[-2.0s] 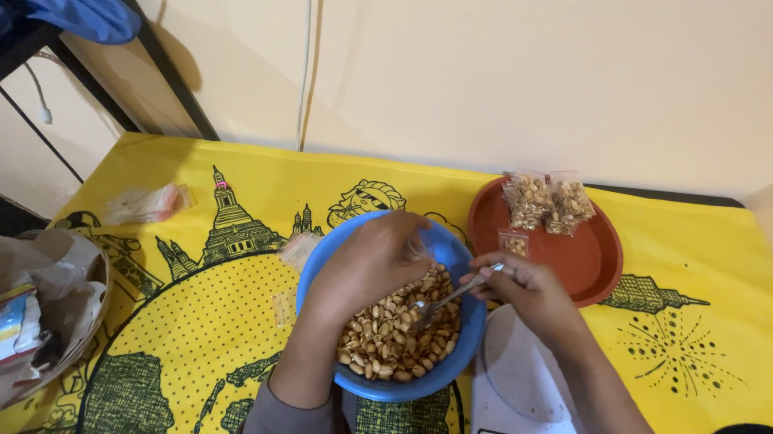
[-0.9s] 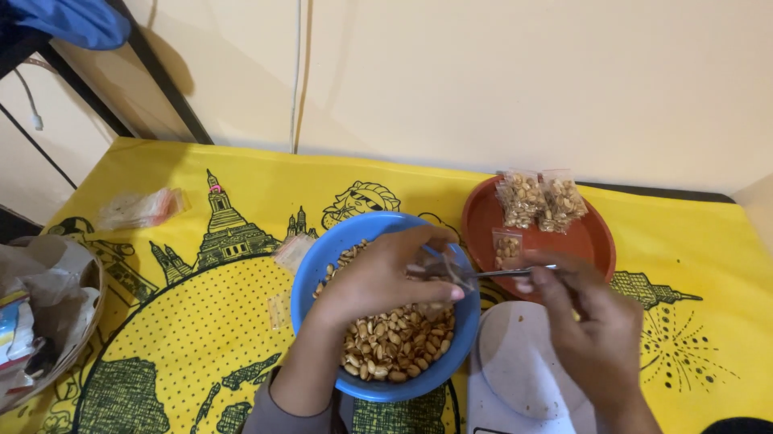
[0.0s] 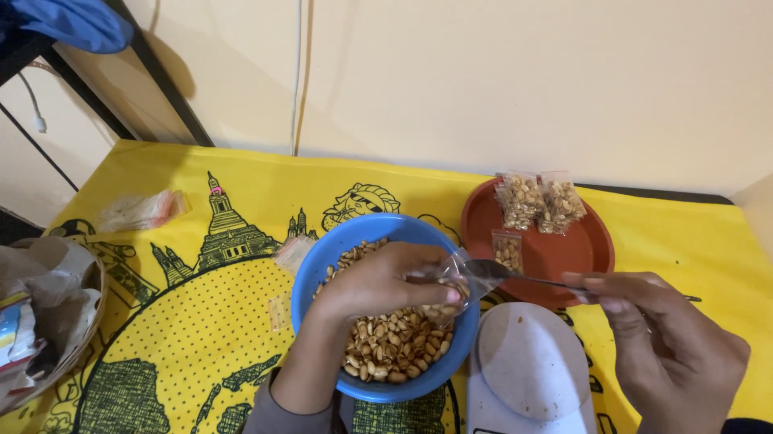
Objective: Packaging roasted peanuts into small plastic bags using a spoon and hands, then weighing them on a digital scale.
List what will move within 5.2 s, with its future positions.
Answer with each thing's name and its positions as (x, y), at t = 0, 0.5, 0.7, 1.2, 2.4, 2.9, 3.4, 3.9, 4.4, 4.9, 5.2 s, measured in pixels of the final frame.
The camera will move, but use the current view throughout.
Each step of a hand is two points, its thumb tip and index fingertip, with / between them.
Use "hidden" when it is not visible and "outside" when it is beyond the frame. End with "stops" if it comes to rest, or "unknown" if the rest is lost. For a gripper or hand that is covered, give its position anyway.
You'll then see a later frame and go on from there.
metal spoon: (531, 280) (534, 276) (534, 286) (532, 282) (510, 295) (579, 245) (417, 307) (439, 304) (530, 262) (549, 247) (515, 266)
small clear plastic bag: (454, 292) (455, 296) (457, 299) (469, 288) (457, 319) (438, 270) (403, 227) (410, 229) (431, 249) (450, 283) (454, 283)
left hand: (459, 296)/(464, 286) (456, 283)/(463, 288) (459, 280)/(460, 299) (458, 308)/(471, 285) (467, 279)/(493, 302) (445, 233)/(476, 233) (394, 196)/(420, 179) (402, 193)/(427, 183) (432, 215)/(458, 217) (468, 243)/(489, 265) (469, 243)/(495, 261)
right hand: (606, 291)/(592, 285) (606, 279)/(600, 275) (607, 280)/(603, 280) (614, 276)/(608, 277) (580, 280)/(575, 280) (678, 261)/(684, 257) (454, 298)/(430, 298) (464, 286)/(454, 273) (584, 251)/(577, 232) (598, 242)/(599, 223) (564, 266)/(556, 251)

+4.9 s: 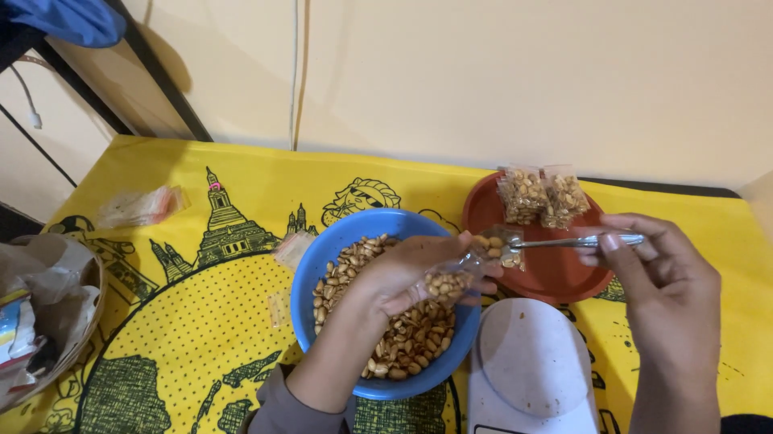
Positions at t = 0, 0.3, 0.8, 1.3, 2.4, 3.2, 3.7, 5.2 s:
metal spoon: (553, 242) (518, 262) (560, 241) (414, 320) (484, 255) (461, 280) (463, 278) (417, 322)
small clear plastic bag: (452, 280) (456, 279) (411, 219) (389, 252) (403, 314) (406, 305) (404, 309) (382, 295)
left hand: (470, 238)/(491, 261) (471, 239)/(497, 257) (388, 182)/(426, 180) (366, 223)/(401, 214) (400, 284)/(422, 283) (399, 283)/(430, 290) (399, 281)/(430, 287) (359, 263)/(400, 261)
right hand: (603, 238)/(605, 218) (568, 262)/(560, 247) (613, 233)/(618, 220) (438, 307)/(426, 299) (523, 244)/(519, 222) (497, 284)/(489, 262) (503, 280)/(494, 257) (436, 304)/(420, 300)

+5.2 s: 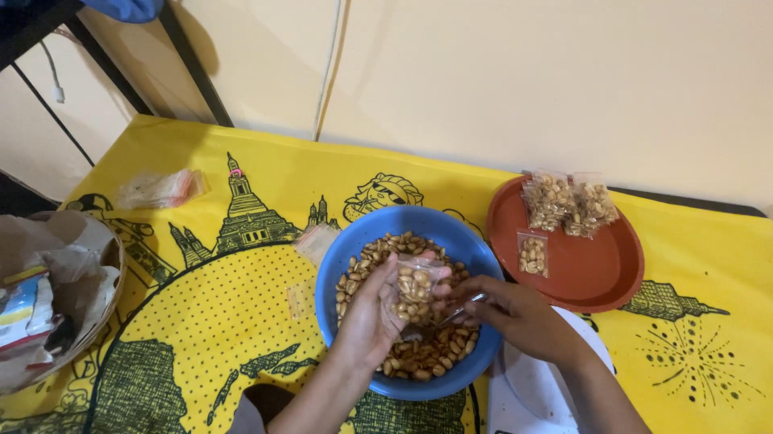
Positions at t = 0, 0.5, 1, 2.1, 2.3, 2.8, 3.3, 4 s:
metal spoon: (446, 319) (495, 296) (504, 274) (516, 282) (516, 284) (516, 286) (513, 289) (527, 259)
small clear plastic bag: (414, 291) (410, 287) (432, 305) (442, 306) (437, 306) (444, 311) (451, 316) (441, 305)
left hand: (393, 256)/(432, 257) (399, 261)/(428, 255) (425, 272)/(442, 280) (452, 314)/(461, 304) (452, 315)/(458, 304) (458, 320)/(468, 311) (459, 324)/(470, 323) (448, 305)/(448, 303)
right hand: (467, 303)/(449, 297) (532, 278)/(514, 260) (550, 282)/(541, 260) (563, 278)/(554, 261) (564, 277)/(558, 259) (558, 268)/(548, 248) (548, 267)/(534, 245) (561, 263)/(553, 243)

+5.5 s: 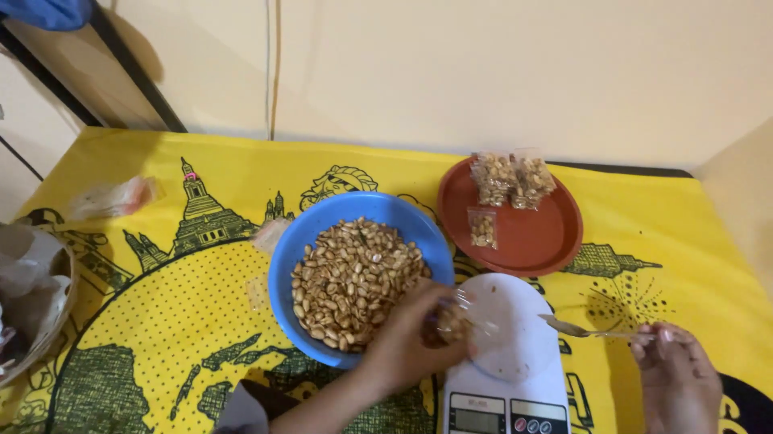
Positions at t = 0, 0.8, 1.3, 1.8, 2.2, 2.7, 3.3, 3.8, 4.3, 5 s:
metal spoon: (604, 334) (631, 343) (647, 331) (639, 333) (620, 340) (615, 337) (590, 339) (584, 342) (585, 344) (608, 344)
small clear plastic bag: (455, 318) (532, 320) (534, 319) (533, 316) (529, 317) (526, 318) (528, 320) (533, 322) stops
left hand: (471, 348)/(470, 303) (530, 325)/(546, 292) (530, 336)/(523, 336) (521, 329)/(527, 311) (528, 337)/(526, 306) (527, 335)/(521, 306) (520, 337)/(523, 308) (528, 341)/(532, 314) (527, 335)/(531, 314) (528, 334)/(533, 314)
right hand: (664, 335)/(661, 335) (685, 350)/(680, 347) (701, 352)/(694, 345) (691, 346)/(683, 337) (676, 348)/(668, 333) (670, 346)/(662, 333) (633, 347)/(624, 332) (629, 345)/(619, 336) (630, 348)/(620, 337) (659, 356)/(654, 346)

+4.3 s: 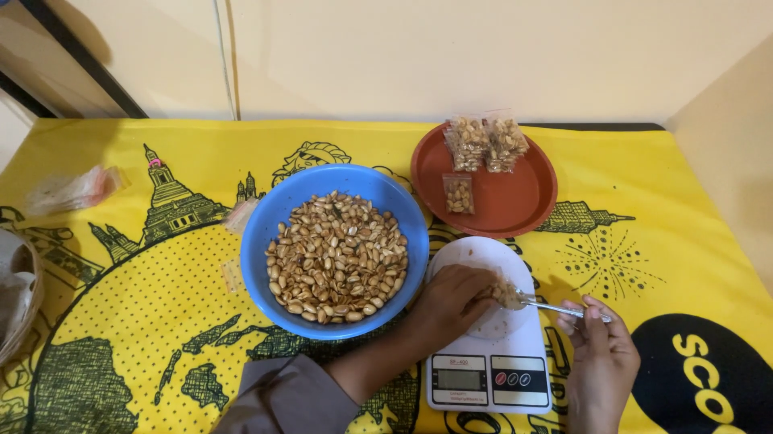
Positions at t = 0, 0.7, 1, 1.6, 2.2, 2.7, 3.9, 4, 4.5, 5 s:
metal spoon: (552, 307) (573, 305) (552, 284) (535, 276) (581, 317) (549, 307) (554, 307) (558, 309) (557, 310) (581, 312)
right hand: (593, 308)/(585, 299) (619, 313)/(615, 304) (600, 294)/(594, 284) (580, 295)/(573, 283) (635, 321)/(629, 309) (589, 313)/(583, 297) (599, 310)/(589, 300) (604, 311)/(594, 302) (601, 313)/(594, 304) (633, 319)/(626, 311)

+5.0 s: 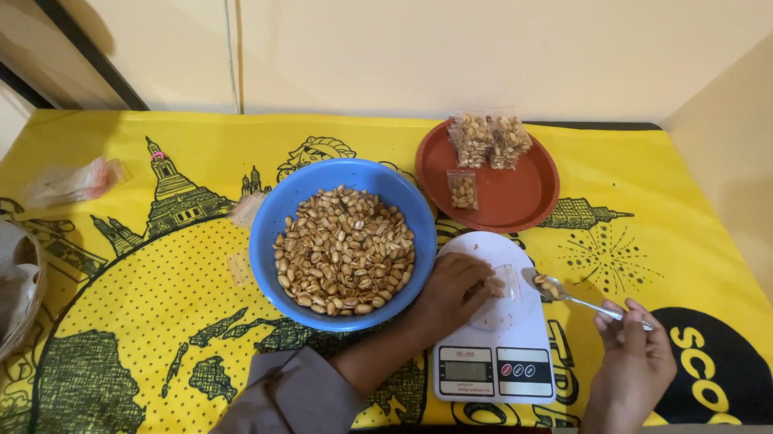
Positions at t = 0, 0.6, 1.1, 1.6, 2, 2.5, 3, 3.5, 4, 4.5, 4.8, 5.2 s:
metal spoon: (585, 304) (464, 278) (592, 308) (571, 302) (551, 298) (553, 299) (566, 304) (592, 304) (502, 271) (594, 311) (571, 306) (549, 297)
right hand: (635, 310)/(628, 303) (493, 304)/(483, 285) (650, 316)/(646, 303) (620, 306)/(617, 293) (592, 299)/(584, 286) (597, 298)/(588, 288) (611, 306)/(605, 296) (648, 314)/(638, 302) (543, 302)/(536, 286) (654, 319)/(641, 308) (623, 308)/(613, 296) (593, 296)/(581, 286)

